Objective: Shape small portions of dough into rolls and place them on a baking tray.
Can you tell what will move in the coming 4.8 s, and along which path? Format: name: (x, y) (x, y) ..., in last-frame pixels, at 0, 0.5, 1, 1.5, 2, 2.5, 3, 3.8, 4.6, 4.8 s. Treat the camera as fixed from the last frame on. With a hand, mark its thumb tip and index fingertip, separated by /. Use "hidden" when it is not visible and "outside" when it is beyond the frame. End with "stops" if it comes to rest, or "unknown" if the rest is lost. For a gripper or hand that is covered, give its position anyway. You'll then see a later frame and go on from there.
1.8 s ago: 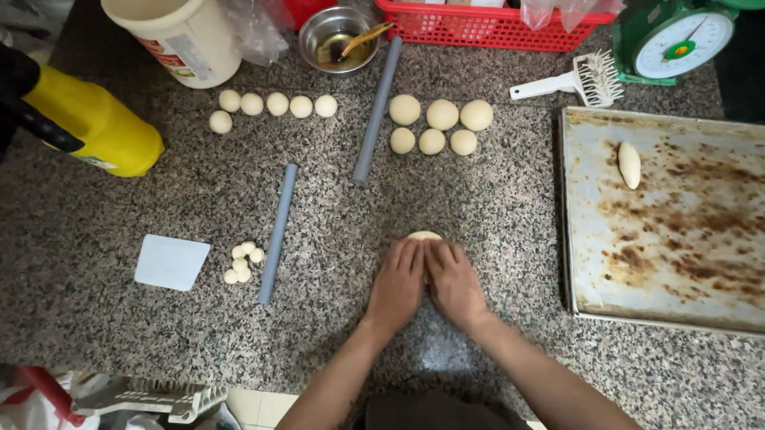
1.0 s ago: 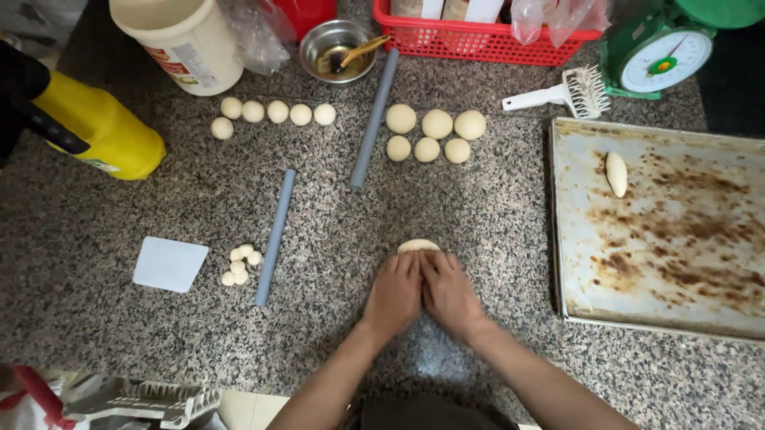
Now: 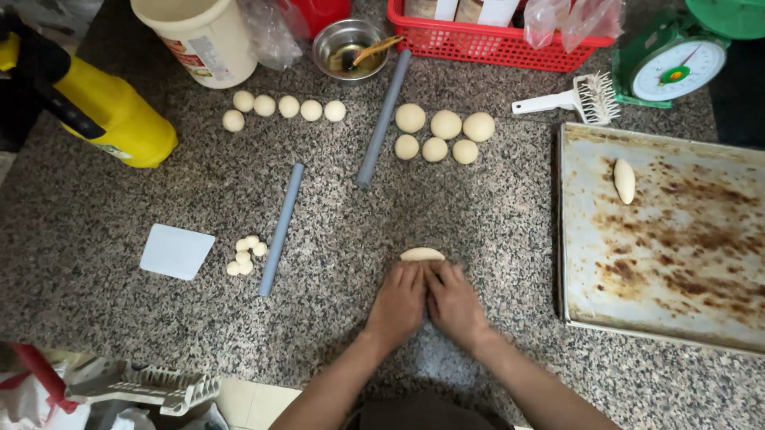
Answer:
pale dough portion: (422, 254) (421, 254) (418, 262) (419, 266) (419, 282) (430, 289) (431, 284) hidden (428, 310) (429, 312)
left hand: (424, 291)/(426, 263) (421, 288)/(422, 263) (414, 289)/(415, 266) (420, 294)/(418, 274) (412, 319)/(414, 293) (420, 299)/(425, 269) (436, 230)/(430, 217) (437, 243)/(431, 216) (436, 312)/(434, 276) (440, 298)/(440, 266)
right hand: (428, 296)/(423, 268) (434, 294)/(425, 271) (432, 290)/(426, 270) (431, 301)/(423, 281) (435, 324)/(427, 298) (435, 301)/(438, 282) (434, 237)/(438, 222) (428, 245)/(438, 220) (426, 309)/(434, 282) (428, 300)/(439, 271)

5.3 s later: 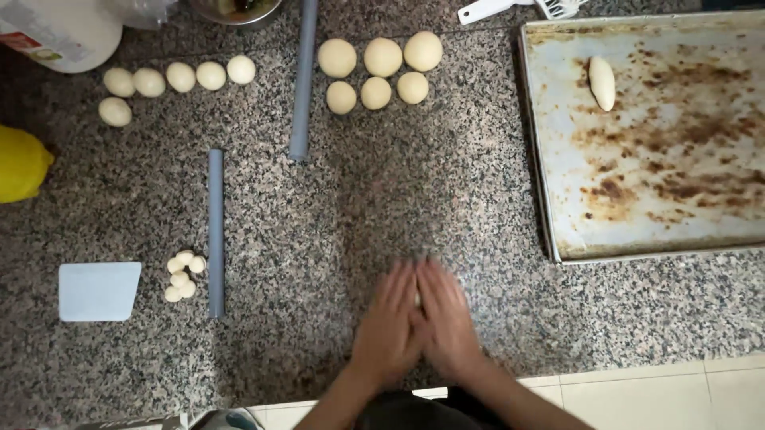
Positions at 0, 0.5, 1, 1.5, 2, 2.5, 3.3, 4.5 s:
pale dough portion: (417, 300) (417, 269) (416, 242) (423, 272) (431, 307) (440, 321) (719, 220) (700, 68)
left hand: (431, 308)/(417, 262) (425, 202)/(420, 172) (427, 197)/(415, 167) (438, 293)/(429, 249) (439, 316)/(424, 265) (431, 329)/(433, 303) (707, 245)/(699, 206) (724, 75)/(694, 67)
right hand: (411, 300)/(416, 261) (415, 201)/(425, 171) (421, 194)/(434, 166) (422, 290)/(431, 249) (427, 315)/(441, 265) (450, 326)/(447, 304) (724, 217)/(708, 196) (689, 78)/(669, 64)

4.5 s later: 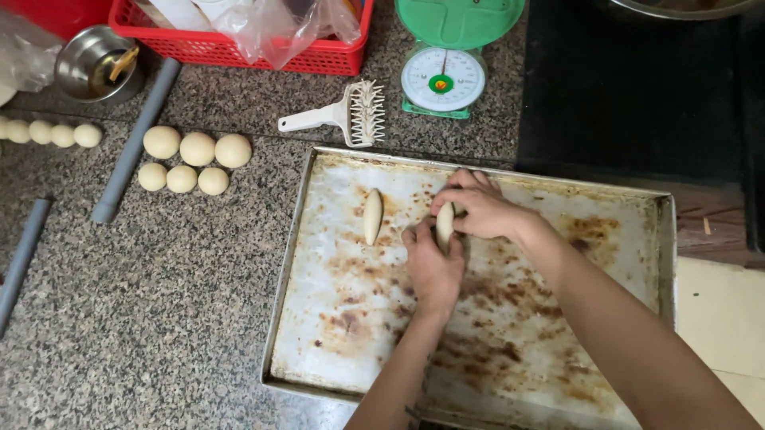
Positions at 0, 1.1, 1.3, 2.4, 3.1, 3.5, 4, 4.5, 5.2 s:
pale dough portion: outside outside outside outside (0, 145) outside outside outside (10, 280)
short gray rolling pin: (20, 265) (20, 265) (20, 265) (8, 260) outside stops
left hand: (455, 238)/(437, 223) (366, 298)/(335, 257) (349, 313)/(320, 272) outside (6, 150)/outside outside outside outside outside/(12, 276)
right hand: (454, 229)/(438, 211) (450, 250)/(450, 203) (453, 243)/(468, 195) (86, 270)/(129, 239) (70, 243)/(103, 210) (25, 239)/(61, 215) outside/(7, 244) outside/(30, 270) (10, 292)/(39, 284)

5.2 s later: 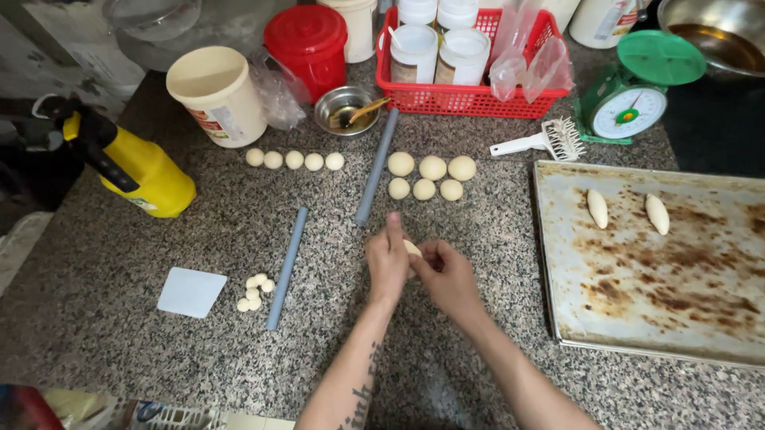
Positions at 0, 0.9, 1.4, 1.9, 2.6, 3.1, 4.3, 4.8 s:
pale dough portion: (411, 250) (429, 242) (415, 271) (421, 272) (415, 265) (417, 281) (425, 284) (418, 286)
short gray rolling pin: (287, 269) (287, 269) (290, 265) (413, 260) (415, 264) (418, 305) (304, 266) (283, 276)
left hand: (397, 219)/(413, 246) (428, 257)/(438, 234) (299, 284)/(279, 265) (398, 265)/(410, 243) (403, 241)/(399, 217) (380, 322)/(400, 292) (306, 293)/(300, 263) (403, 278)/(411, 259)
right hand: (407, 261)/(416, 258) (479, 234)/(466, 237) (449, 254)/(452, 249) (441, 279)/(444, 265) (430, 241)/(439, 221) (438, 306)/(440, 284) (450, 294)/(457, 263) (421, 288)/(416, 265)

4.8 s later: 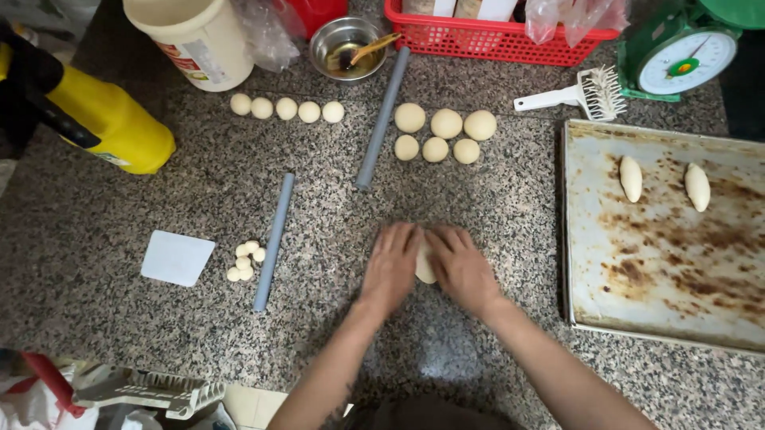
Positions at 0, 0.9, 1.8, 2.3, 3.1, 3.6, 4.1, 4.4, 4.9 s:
pale dough portion: (424, 257) (427, 239) (427, 249) (430, 251) (427, 259) (432, 265) (426, 275) (426, 280) (435, 278)
left hand: (409, 248)/(419, 228) (426, 270)/(427, 245) (427, 278)/(426, 254) (431, 288)/(430, 262) (425, 288)/(426, 270) (431, 302)/(429, 275) (426, 313)/(426, 284) (422, 305)/(423, 290) (435, 292)/(430, 259)
right hand: (428, 260)/(423, 234) (432, 278)/(428, 252) (435, 283)/(428, 258) (435, 289)/(429, 263) (440, 288)/(432, 268) (439, 301)/(433, 276) (438, 313)/(428, 290) (443, 312)/(431, 291) (439, 297)/(442, 266)

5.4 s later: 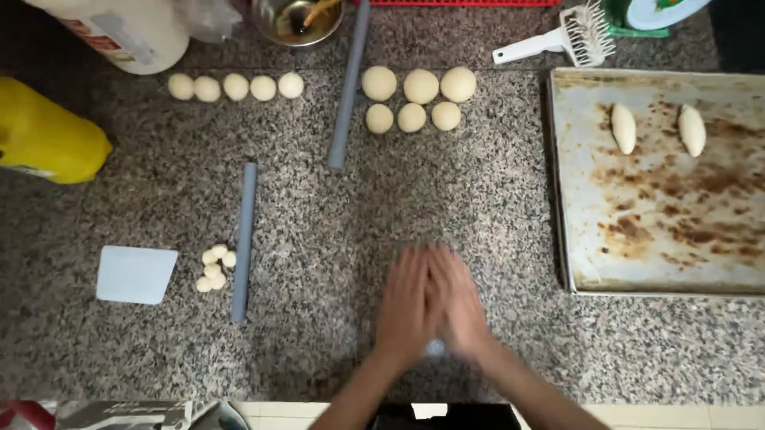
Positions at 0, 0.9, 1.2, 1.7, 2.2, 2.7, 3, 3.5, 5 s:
pale dough portion: hidden hidden hidden (437, 261) hidden hidden hidden hidden (457, 316)
left hand: (440, 284)/(425, 248) (452, 292)/(445, 251) (448, 207)/(441, 183) (451, 222)/(444, 194) (461, 332)/(451, 280) (458, 281)/(452, 242) (460, 266)/(450, 230) (468, 343)/(457, 288) (447, 336)/(432, 281)
right hand: (432, 273)/(429, 240) (428, 286)/(442, 250) (442, 209)/(450, 183) (442, 222)/(450, 195) (435, 319)/(448, 279) (448, 279)/(451, 245) (449, 268)/(458, 235) (441, 329)/(454, 285) (465, 338)/(489, 281)

